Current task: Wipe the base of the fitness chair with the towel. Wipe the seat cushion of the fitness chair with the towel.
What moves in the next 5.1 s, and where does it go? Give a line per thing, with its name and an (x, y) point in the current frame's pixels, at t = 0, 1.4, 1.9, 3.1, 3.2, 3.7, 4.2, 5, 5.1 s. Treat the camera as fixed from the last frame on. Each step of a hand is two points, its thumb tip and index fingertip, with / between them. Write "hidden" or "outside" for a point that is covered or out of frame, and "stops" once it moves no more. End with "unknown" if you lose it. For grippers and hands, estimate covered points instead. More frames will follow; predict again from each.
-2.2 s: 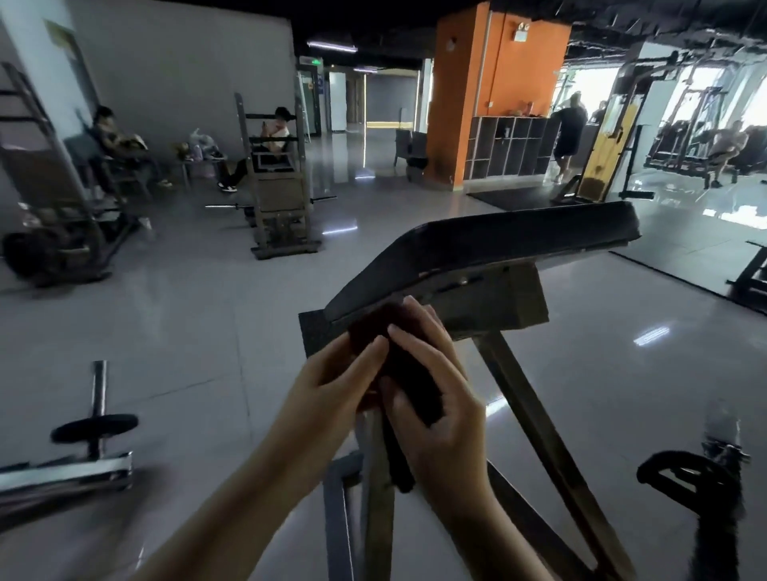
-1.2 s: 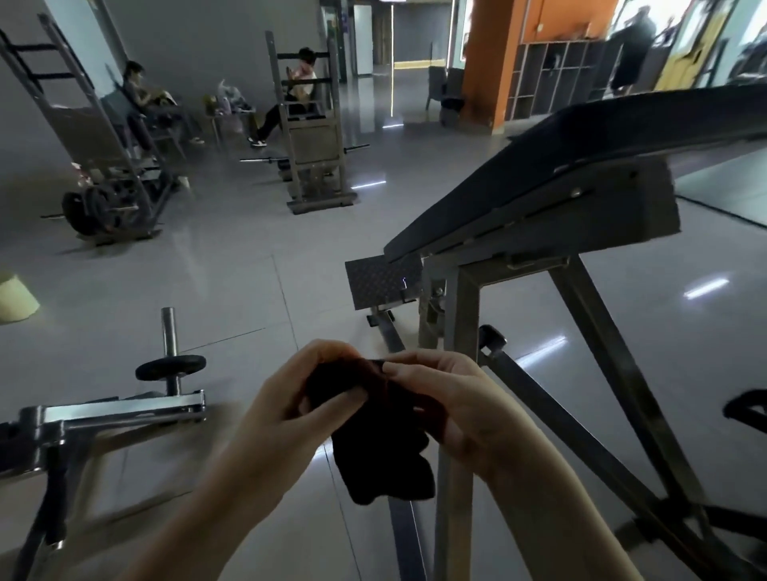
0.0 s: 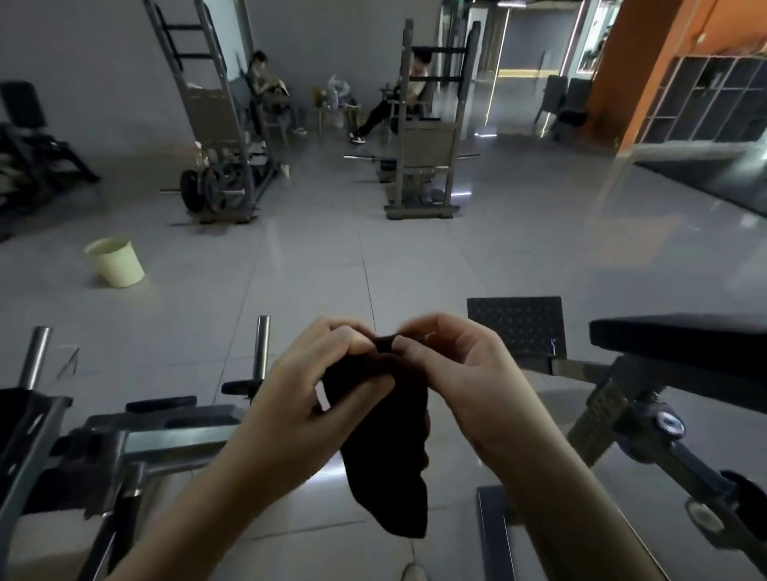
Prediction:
dark brown towel: (386, 431) (436, 135) (498, 112) (705, 122) (734, 124) outside outside outside outside
left hand: (385, 375)/(387, 371) (441, 127)/(434, 123) (499, 103)/(497, 97) (701, 131)/(737, 110) (734, 133)/(764, 107) outside outside unknown
right hand: (392, 343)/(391, 342) (445, 133)/(448, 129) (506, 107)/(508, 104) (717, 109)/(716, 108) (748, 112)/(747, 111) outside outside outside outside

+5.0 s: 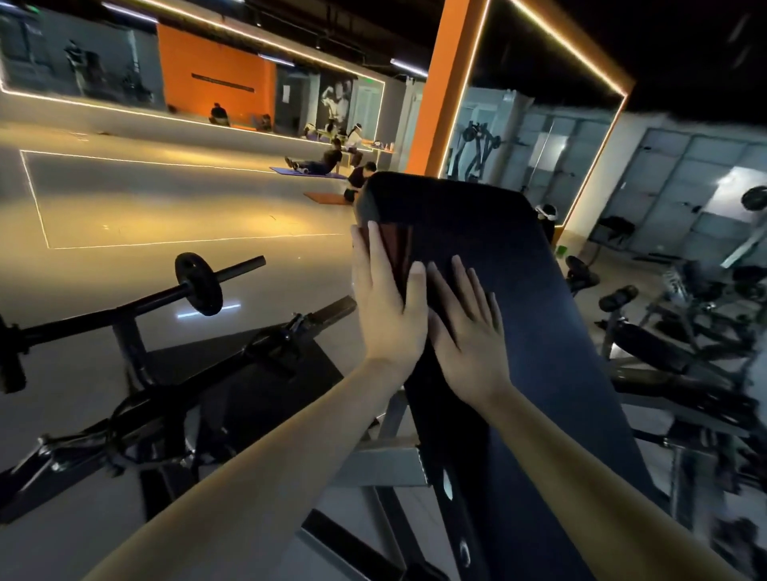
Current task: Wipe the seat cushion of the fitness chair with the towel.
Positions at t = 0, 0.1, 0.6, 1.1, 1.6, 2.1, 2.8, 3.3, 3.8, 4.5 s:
dark brown towel: (393, 270) (391, 256) (385, 233) (432, 366) (384, 247) (392, 282) (438, 414) (397, 276) (454, 436) (451, 457)
left hand: (417, 259)/(368, 219) (404, 257)/(361, 213) (391, 238)/(354, 192) (447, 353)/(410, 308) (396, 245)/(363, 215) (401, 273)/(361, 245) (460, 412)/(398, 365) (402, 285)/(361, 245) (469, 442)/(450, 386) (466, 450)/(416, 410)
right hand: (431, 309)/(433, 262) (430, 309)/(432, 262) (431, 310)/(434, 262) (440, 345)/(444, 293) (449, 353)/(442, 304) (449, 352)/(444, 303) (453, 349)/(445, 300) (454, 353)/(445, 301) (454, 377)/(454, 329) (466, 381)/(456, 332)

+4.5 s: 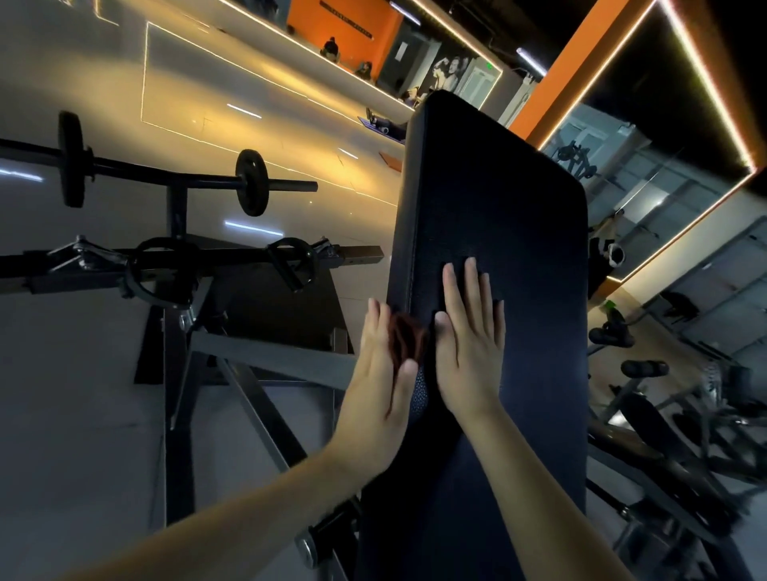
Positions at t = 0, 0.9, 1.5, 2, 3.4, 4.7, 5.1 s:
dark brown towel: (401, 353) (410, 342) (424, 210) (415, 303) (412, 218) (404, 367) (421, 190)
left hand: (418, 354)/(387, 300) (420, 343)/(393, 278) (424, 214)/(403, 161) (425, 307)/(392, 250) (424, 209)/(400, 181) (420, 369)/(388, 309) (425, 187)/(406, 157)
right hand: (445, 307)/(456, 265) (447, 309)/(460, 265) (448, 310)/(457, 265) (440, 341)/(458, 297) stops

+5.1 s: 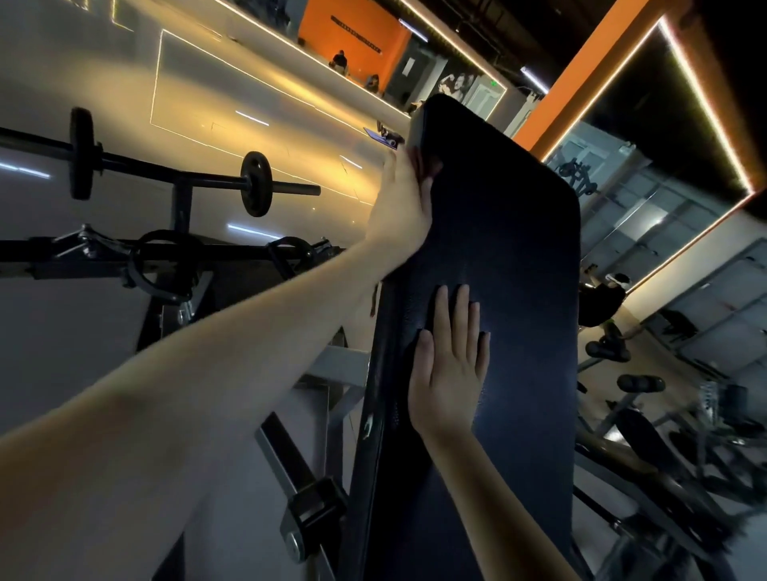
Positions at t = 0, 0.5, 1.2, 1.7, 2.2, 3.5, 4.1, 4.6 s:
dark brown towel: (418, 186) (388, 382) (400, 298) (404, 291) (394, 366) (391, 316) (367, 518) (387, 475)
left hand: (422, 182)/(404, 154) (411, 392)/(391, 326) (400, 253)/(379, 224) (414, 287)/(403, 231) (406, 362)/(376, 301) (403, 299)/(375, 255) (378, 507)/(343, 451) (396, 474)/(382, 405)
right hand: (433, 332)/(448, 288) (425, 330)/(451, 288) (431, 329)/(450, 287) (431, 329)/(450, 286) (433, 329)/(453, 289) (422, 367)/(446, 323) (409, 423)/(437, 371) (399, 421)/(439, 374)

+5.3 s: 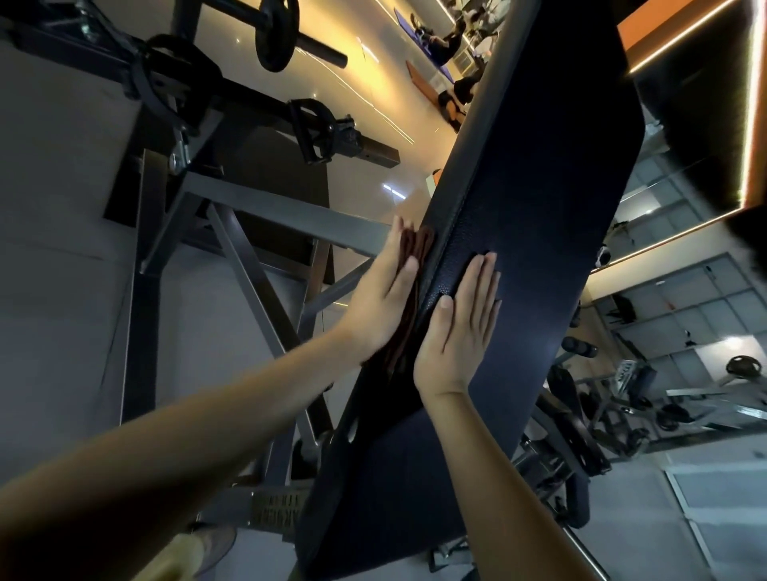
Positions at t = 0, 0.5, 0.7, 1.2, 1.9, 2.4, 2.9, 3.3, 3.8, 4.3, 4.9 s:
dark brown towel: (405, 287) (421, 295) (409, 272) (418, 284) (400, 313) (414, 308) (487, 148) (439, 280) (493, 130) (375, 416) (428, 280)
left hand: (418, 256)/(401, 212) (423, 284)/(411, 234) (419, 235)/(406, 196) (424, 273)/(415, 225) (409, 306)/(399, 256) (410, 310)/(410, 257) (484, 151)/(476, 98) (441, 283)/(441, 222) (496, 122)/(489, 68) (381, 421)/(382, 357) (431, 283)/(414, 230)
right hand: (453, 292)/(488, 260) (455, 295)/(488, 263) (454, 294)/(489, 262) (455, 295)/(484, 262) (452, 294)/(483, 261) (452, 292)/(484, 262) (451, 296)/(485, 258) (455, 293)/(486, 256) (451, 295)/(479, 257) (430, 357)/(459, 320) (412, 412)/(443, 375)

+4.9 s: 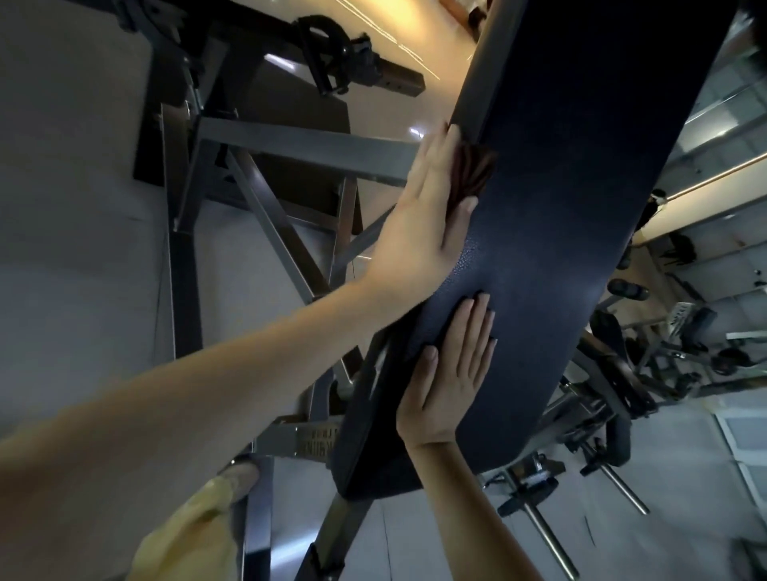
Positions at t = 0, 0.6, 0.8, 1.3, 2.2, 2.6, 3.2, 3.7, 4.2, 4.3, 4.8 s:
dark brown towel: (458, 194) (395, 341) (381, 349) (380, 382) (370, 330) (380, 383) (371, 331) (376, 397) (383, 370) (372, 411) (394, 338)
left hand: (461, 197)/(439, 134) (399, 326)/(384, 274) (384, 328)/(373, 283) (384, 375)/(371, 321) (378, 308)/(376, 273) (383, 381)/(373, 330) (377, 316)/(369, 279) (398, 395)/(376, 335) (396, 369)/(382, 316) (379, 417)/(369, 367) (401, 341)/(379, 288)

